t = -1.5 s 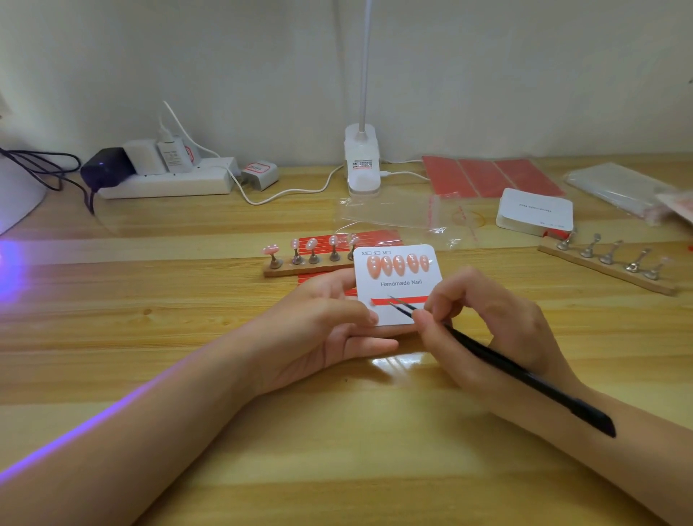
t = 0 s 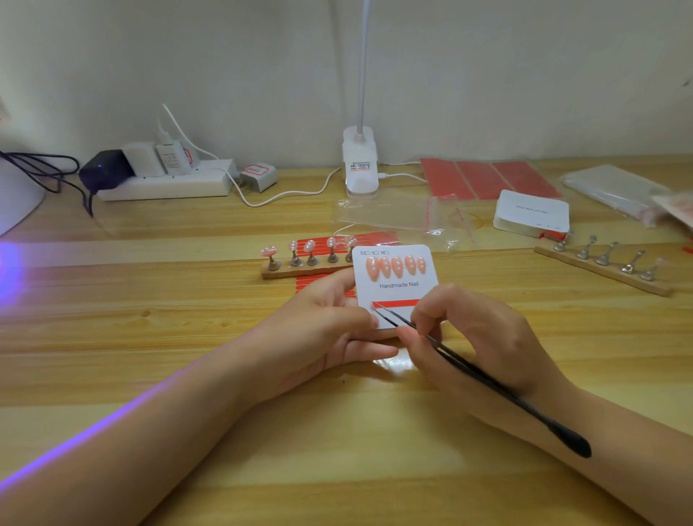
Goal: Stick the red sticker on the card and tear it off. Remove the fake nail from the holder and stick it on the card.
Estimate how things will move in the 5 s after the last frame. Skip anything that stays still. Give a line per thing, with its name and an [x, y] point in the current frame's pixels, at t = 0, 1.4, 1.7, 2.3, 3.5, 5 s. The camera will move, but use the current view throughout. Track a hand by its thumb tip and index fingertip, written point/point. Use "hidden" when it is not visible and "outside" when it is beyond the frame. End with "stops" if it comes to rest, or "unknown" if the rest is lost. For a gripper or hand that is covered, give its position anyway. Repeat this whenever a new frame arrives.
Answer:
white nail display card: [396, 286] [393, 292] [390, 306] [367, 316] [374, 319] [374, 319]
black tweezers: [484, 379] [596, 266] [573, 260] [499, 322] [482, 327] [475, 324]
red sticker backing strip: [396, 304] [504, 235] [490, 258] stops
wooden nail holder with metal pegs: [311, 268] [311, 268] [311, 268] [311, 268] [317, 256] [358, 268]
pink fake nail: [352, 242] [352, 242] [352, 242] [352, 242] [360, 228] [399, 243]
pink fake nail: [331, 242] [331, 242] [331, 242] [331, 242] [338, 230] [378, 244]
pink fake nail: [310, 246] [310, 246] [310, 246] [310, 246] [316, 234] [357, 248]
left hand: [384, 327]/[413, 280] [379, 327]/[409, 281] [385, 348]/[407, 286] [379, 322]/[349, 255] [299, 262]/[290, 214] [330, 263]/[328, 224]
right hand: [407, 320]/[415, 326] [524, 220]/[546, 225] [502, 242]/[517, 243] [426, 325]/[434, 308] [419, 307]/[422, 306] [409, 307]/[417, 292]

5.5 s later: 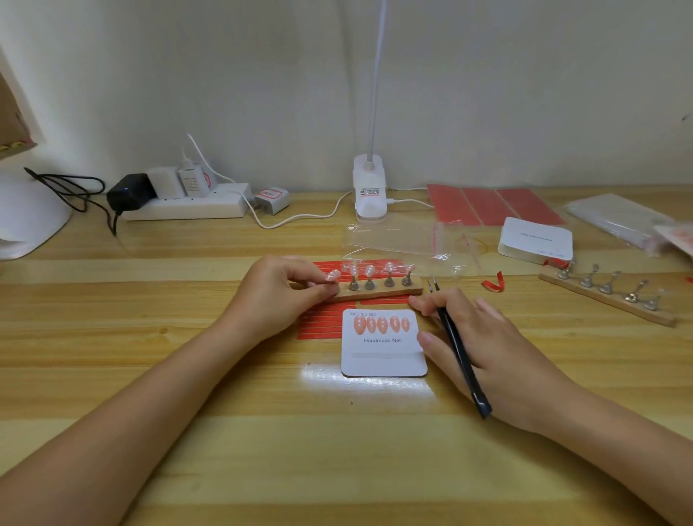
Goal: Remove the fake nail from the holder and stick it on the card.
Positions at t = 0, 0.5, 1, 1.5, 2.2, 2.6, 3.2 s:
black tweezers: [460, 347] [484, 339] [505, 273] [477, 291] [511, 285] [492, 308] [486, 305]
wooden nail holder with metal pegs: [369, 291] [368, 289] [402, 288] stops
left hand: [336, 286]/[336, 286] [346, 288]/[334, 284] [412, 278]/[406, 248] [414, 277]/[420, 251] stops
right hand: [414, 337]/[412, 316] [439, 318]/[428, 305] [457, 223]/[444, 245] [435, 262]/[434, 269] [436, 262]/[440, 241] [424, 292]/[426, 287] [424, 285]/[422, 282]

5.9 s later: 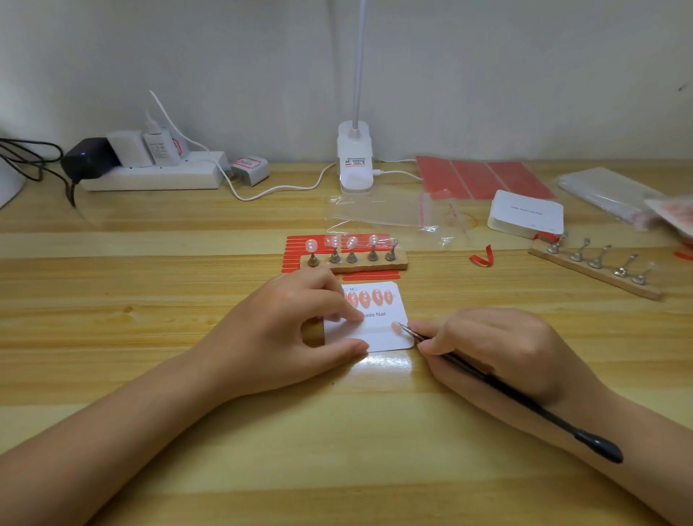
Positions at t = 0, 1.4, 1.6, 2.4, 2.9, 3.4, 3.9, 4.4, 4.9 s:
black tweezers: hidden hidden hidden [510, 384] [511, 383] [495, 393] [523, 362] [503, 376] [520, 298]
wooden nail holder with metal pegs: [353, 262] [353, 262] [353, 262] [353, 262] [353, 262] [353, 262] [353, 262] [353, 262] [373, 262]

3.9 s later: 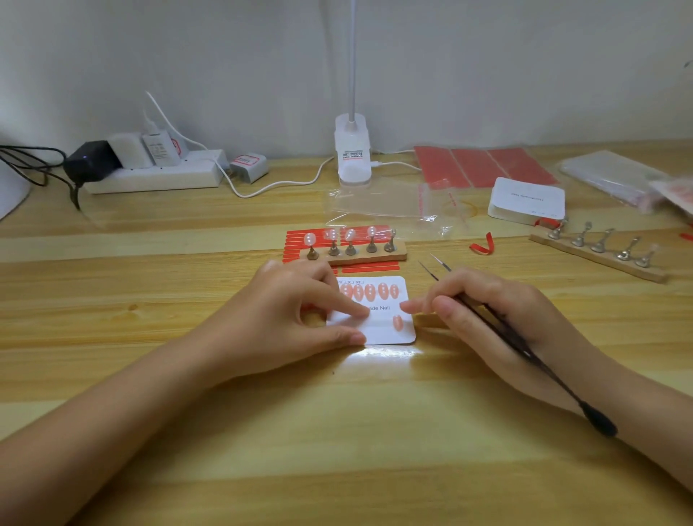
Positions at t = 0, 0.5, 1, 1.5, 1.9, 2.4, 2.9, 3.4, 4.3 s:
black tweezers: [520, 346] [501, 361] [517, 283] [422, 241] [469, 244] [451, 275] [450, 276] [454, 263] [471, 231]
wooden nail holder with metal pegs: [353, 254] [353, 254] [372, 253] [366, 253] [376, 254] [369, 255] [368, 256] [372, 255] [352, 254]
pink fake nail: [371, 232] [371, 232] [371, 232] [371, 232] [371, 232] [371, 232] [371, 232] [372, 231] [380, 215]
left hand: [371, 343]/[375, 309] [367, 315]/[369, 294] [378, 245]/[371, 198] [384, 235]/[378, 198] [380, 242]/[377, 203] [379, 243]/[375, 205] [380, 241]/[377, 205] [380, 242]/[378, 206] [375, 229]/[381, 193]
right hand: [429, 296]/[418, 307] [417, 312]/[404, 327] [427, 239]/[420, 235] [367, 240]/[382, 222] [406, 194]/[383, 179] [392, 236]/[409, 245] [391, 235]/[411, 248] [386, 230]/[413, 242] [413, 199]/[433, 215]

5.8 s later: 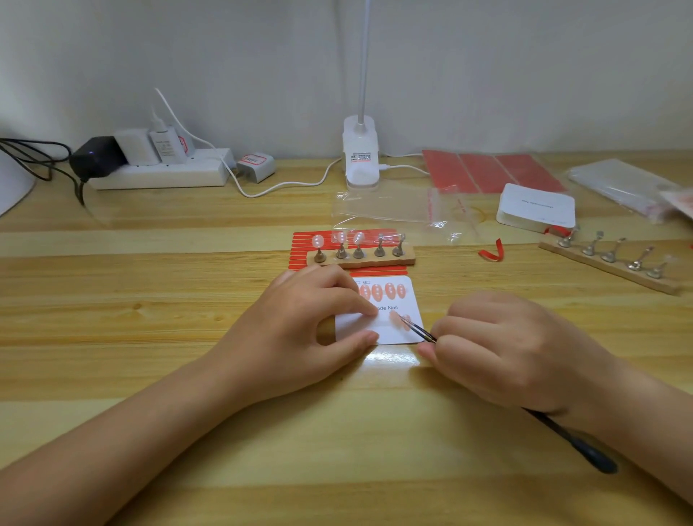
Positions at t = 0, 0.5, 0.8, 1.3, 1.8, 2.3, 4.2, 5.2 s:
black tweezers: [509, 396] [518, 405] [536, 318] [517, 299] [507, 296] [509, 303] [439, 280] [458, 250]
pink fake nail: [358, 237] [358, 237] [358, 237] [358, 237] [358, 237] [358, 237] [358, 237] [374, 221]
left hand: [379, 335]/[379, 318] [380, 334]/[382, 318] [383, 336]/[386, 317] [382, 333]/[389, 316] [381, 333]/[388, 315] [380, 334]/[388, 316] [365, 253]/[362, 221] [367, 254]/[364, 223]
right hand: [435, 333]/[454, 354] [420, 339]/[453, 355] [476, 258]/[436, 277] [442, 297]/[445, 290] [442, 288]/[466, 310] [431, 291]/[462, 320] [375, 260]/[384, 266] [396, 225]/[411, 237]

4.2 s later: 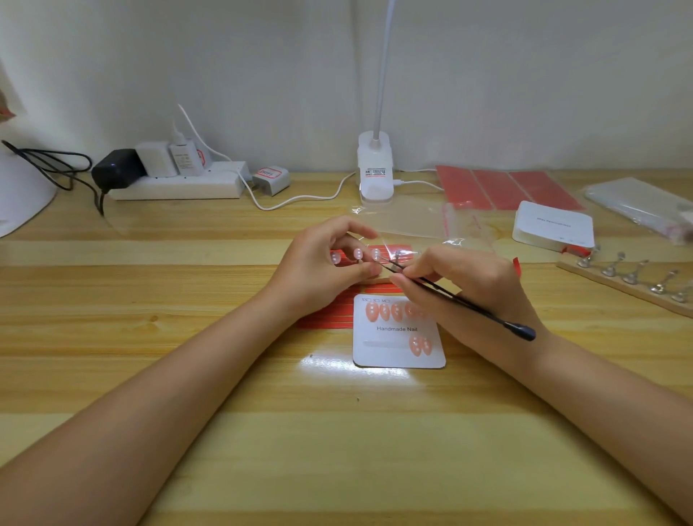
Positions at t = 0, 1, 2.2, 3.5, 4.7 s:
black tweezers: [458, 300] [477, 270] [566, 354] [517, 426] [571, 348]
pink fake nail: [376, 255] [392, 238] [419, 298] [404, 346] [405, 346]
left hand: [381, 269]/[378, 238] [383, 271]/[382, 240] [403, 353]/[402, 334] stops
right hand: [393, 278]/[402, 284] [414, 243]/[429, 256] [455, 310]/[473, 320] [433, 355]/[458, 377] [477, 284]/[452, 300]

